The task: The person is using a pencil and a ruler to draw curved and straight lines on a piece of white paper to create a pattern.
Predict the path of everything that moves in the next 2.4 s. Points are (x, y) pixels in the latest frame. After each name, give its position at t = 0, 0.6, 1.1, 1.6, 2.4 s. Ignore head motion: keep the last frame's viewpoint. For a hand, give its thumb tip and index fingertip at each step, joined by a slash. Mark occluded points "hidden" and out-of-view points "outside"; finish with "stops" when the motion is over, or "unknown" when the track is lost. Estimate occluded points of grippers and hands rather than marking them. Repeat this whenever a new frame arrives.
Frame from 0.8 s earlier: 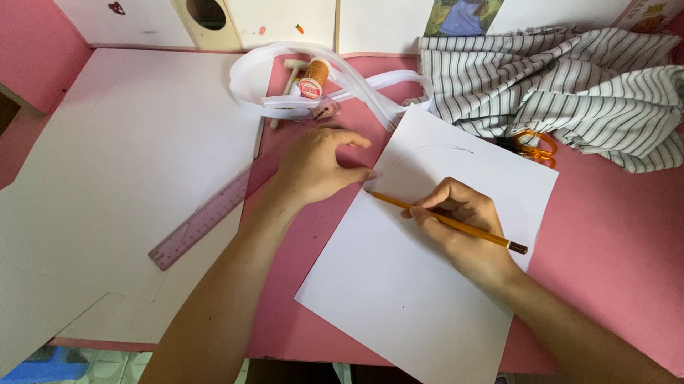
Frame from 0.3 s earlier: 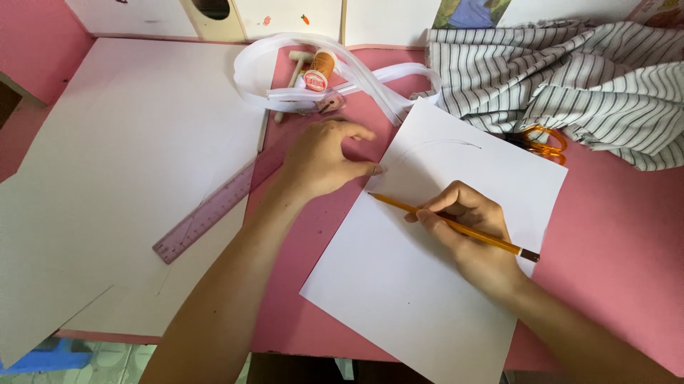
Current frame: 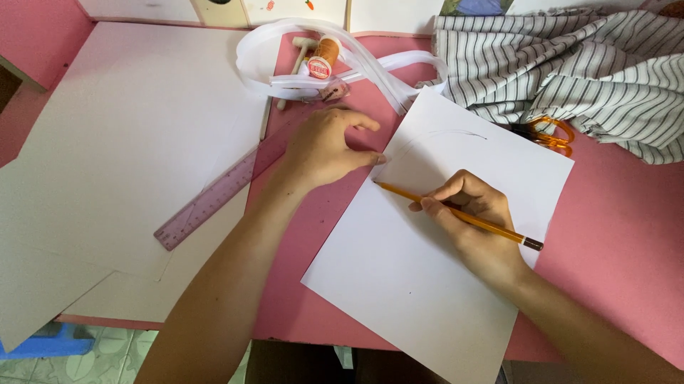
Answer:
yellow pencil with dark end cap: (458, 214) (455, 216) (453, 220) (447, 226) (443, 231)
right hand: (422, 201)/(426, 203) (420, 202)/(425, 207) (417, 206)/(420, 209) (409, 214)/(412, 217) (405, 223)/(410, 225)

